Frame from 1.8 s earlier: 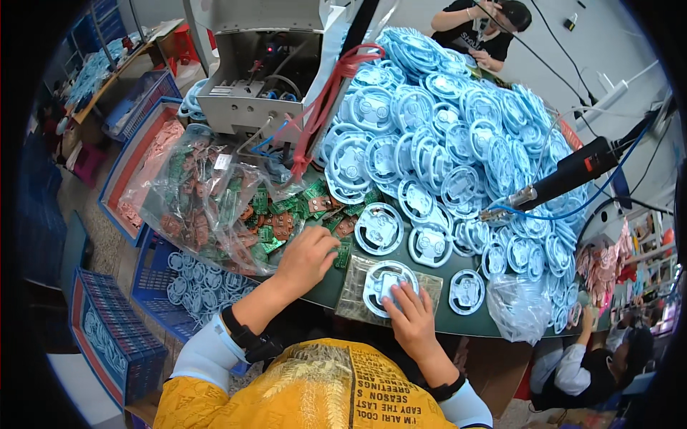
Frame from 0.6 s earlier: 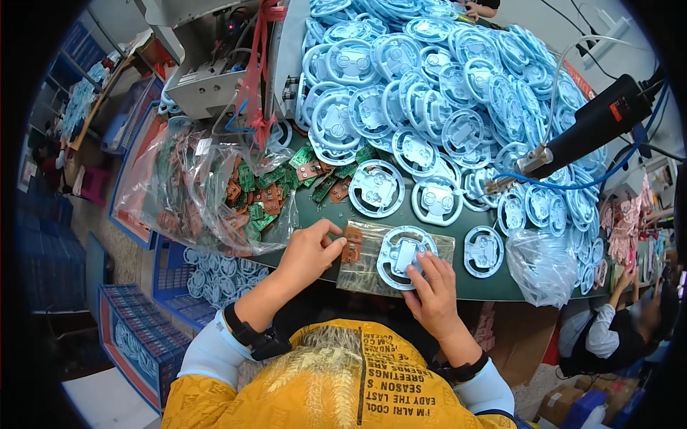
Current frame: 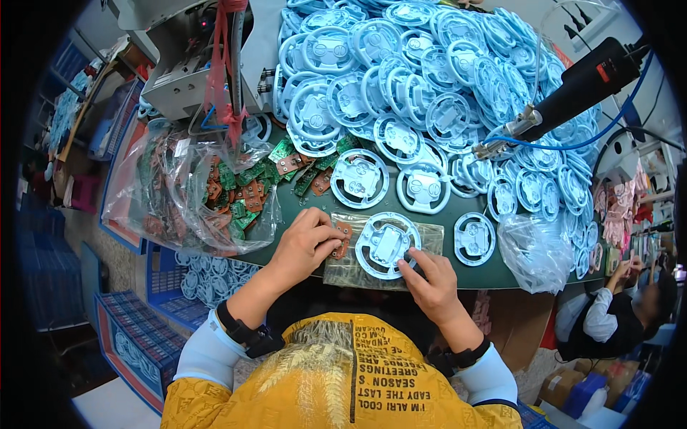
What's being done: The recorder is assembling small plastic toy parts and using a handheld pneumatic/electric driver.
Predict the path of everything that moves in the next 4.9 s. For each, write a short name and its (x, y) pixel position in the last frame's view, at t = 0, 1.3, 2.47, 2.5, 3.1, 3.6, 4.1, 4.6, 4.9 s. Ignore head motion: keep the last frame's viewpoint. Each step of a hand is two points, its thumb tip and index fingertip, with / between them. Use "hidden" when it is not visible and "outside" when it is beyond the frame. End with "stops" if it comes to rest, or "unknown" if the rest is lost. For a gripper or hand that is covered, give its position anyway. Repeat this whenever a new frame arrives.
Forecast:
small brown circuit board: (341, 240) (381, 246) stops
thin light blue plastic rod: hidden hidden (468, 236) (467, 236) (471, 236) (443, 260) stops
left hand: (336, 244)/(341, 234) (369, 262)/(385, 244) (372, 272)/(381, 243) (373, 275)/(382, 244) (377, 281)/(383, 241) unknown
right hand: (411, 276)/(402, 261) (464, 260)/(462, 250) (464, 240)/(467, 236) (465, 239)/(469, 235) (460, 238)/(465, 234) (424, 261)/(428, 254) (425, 261)/(427, 254) (418, 257)/(421, 252) (491, 224)/(499, 209)

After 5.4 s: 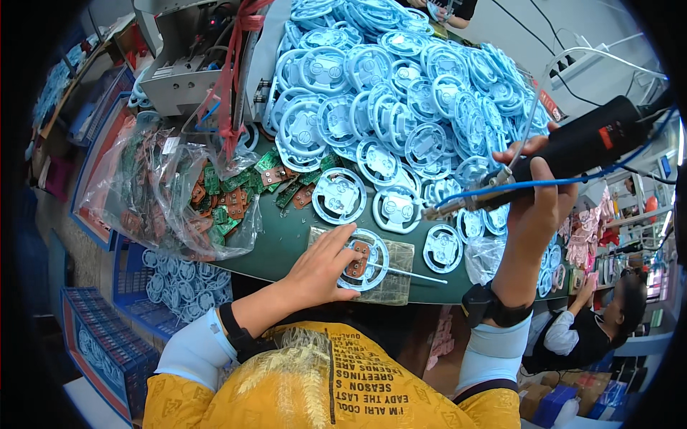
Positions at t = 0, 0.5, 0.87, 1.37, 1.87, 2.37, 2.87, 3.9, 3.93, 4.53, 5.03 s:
small brown circuit board: (357, 258) (360, 258) (360, 258) (361, 258) (360, 259) (361, 258) (359, 259) (361, 259) (361, 259) (363, 256) (366, 248)
black power screwdriver: (564, 153) (589, 204) (550, 209) (565, 199) (576, 187) (539, 194) (530, 191) (517, 162) (516, 162) (549, 160) (531, 206)
right hand: (535, 164)/(550, 123) (579, 175)/(590, 141) (506, 190)/(530, 143) (530, 174)/(546, 142) (553, 164)/(569, 134) (505, 172)/(530, 135) (489, 169)/(513, 138) (478, 145)/(501, 113) (478, 145)/(500, 114) (506, 148)/(528, 106) (482, 198)/(511, 156)

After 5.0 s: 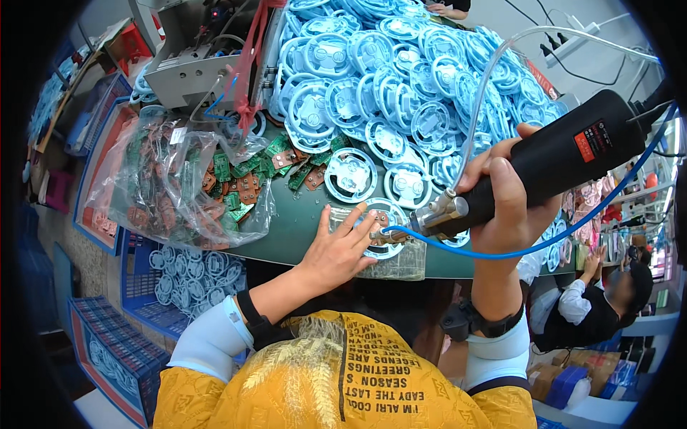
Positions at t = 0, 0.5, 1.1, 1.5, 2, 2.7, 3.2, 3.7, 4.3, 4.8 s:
light blue steering wheel base shell: (378, 228) (380, 229) (378, 229) (377, 229) (378, 228) (376, 235) (377, 237) (404, 229) stops
light blue steering wheel cover shell: (408, 184) (408, 184) (408, 184) (408, 184) (408, 184) (408, 184) (418, 190) (409, 230) stops
black power screwdriver: (537, 172) (541, 217) (540, 175) (537, 177) (583, 162) (547, 105) stops
left hand: (371, 261)/(372, 234) (371, 263)/(379, 229) (372, 263)/(372, 235) (371, 264)/(372, 236) (371, 262)/(376, 227) (362, 221)/(350, 198) (357, 237)/(352, 219) (277, 214)/(286, 181) outside outside
right hand: (495, 157)/(517, 121) (512, 199)/(537, 161) (506, 158)/(528, 123) (499, 166)/(520, 132) (559, 143)/(573, 121) (423, 216)/(436, 200) (429, 197)/(442, 186) (485, 245)/(496, 214) (588, 399)/(606, 406) (577, 362)/(578, 365)

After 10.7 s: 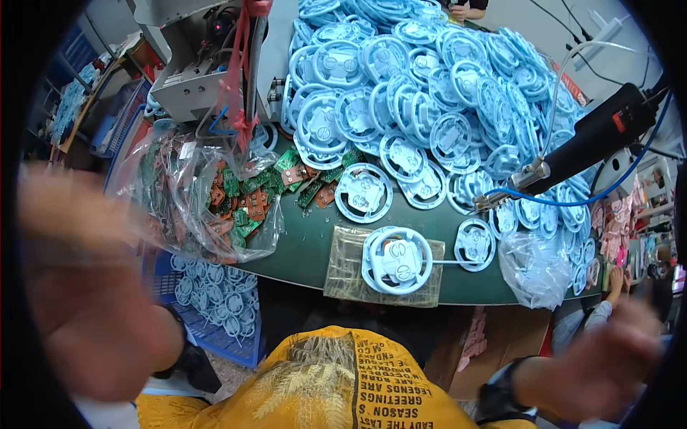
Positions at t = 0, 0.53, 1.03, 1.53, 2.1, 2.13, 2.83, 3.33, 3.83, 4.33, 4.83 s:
light blue steering wheel base shell: (392, 258) (392, 258) (395, 258) (393, 258) (393, 259) (394, 259) (397, 262) (398, 262) (398, 262) (397, 262) (379, 271)
thin light blue plastic rod: (444, 262) (429, 262) (425, 262) (423, 262) (437, 263) (438, 263) (456, 265) (457, 266) (457, 268) (455, 272) (432, 304)
light blue steering wheel cover shell: (399, 260) (393, 256) (432, 262) (432, 268) (422, 264) (421, 264) (379, 256) (378, 256) (378, 256) (386, 252) (376, 269)
left hand: (175, 252)/(207, 160) (370, 257)/(370, 238) (373, 253)/(374, 238) (394, 239)/(380, 225) (387, 266)/(386, 222) (387, 269)/(388, 222) (370, 260)/(376, 246) (369, 260)/(379, 245) (368, 261)/(378, 247) (378, 258)/(379, 246) (353, 265)/(360, 254)
right hand: (563, 362)/(560, 314) (399, 299)/(405, 229) (418, 298)/(459, 233) (410, 306)/(453, 240) (403, 301)/(442, 236) (403, 301)/(442, 236) (382, 299)/(395, 231) unknown

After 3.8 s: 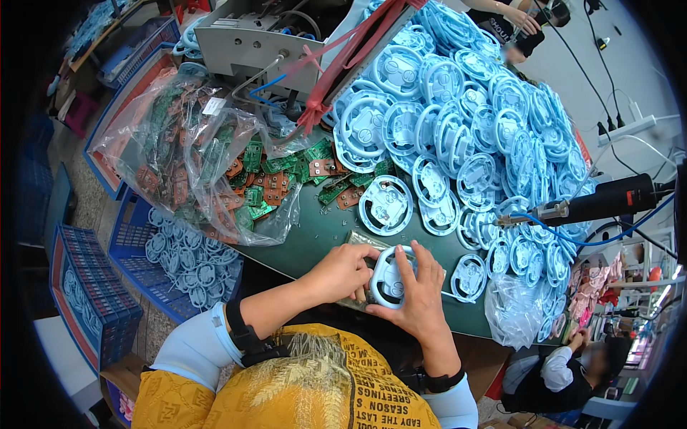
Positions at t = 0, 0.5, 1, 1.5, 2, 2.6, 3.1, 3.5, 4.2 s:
light blue steering wheel base shell: (395, 278) (395, 277) (380, 285) (372, 286) (374, 284) (382, 269) stops
thin light blue plastic rod: (448, 294) (445, 297) (421, 324) (407, 327) (405, 322) (430, 299) stops
light blue steering wheel cover shell: (398, 277) (404, 274) (396, 290) (387, 287) (389, 288) (402, 274) (403, 274) (399, 276) (395, 273)
black power screwdriver: (603, 203) (603, 203) (609, 224) (589, 244) (579, 229) (602, 246) (586, 253) (615, 230) (562, 184)
left hand: (370, 272)/(381, 260) (380, 271)/(382, 258) (357, 274)/(369, 266) (348, 314)/(378, 276) (353, 317)/(378, 276) (369, 301)/(390, 250) (368, 300)/(390, 248) (366, 298)/(381, 231) (368, 300)/(377, 241)
right hand: (371, 310)/(398, 249) (365, 300)/(399, 249) (566, 229)/(581, 203) (532, 232)/(565, 197) (512, 222)/(545, 183) (550, 229)/(575, 197) (510, 237)/(543, 211) (543, 215)/(575, 166) (483, 183)/(513, 150)

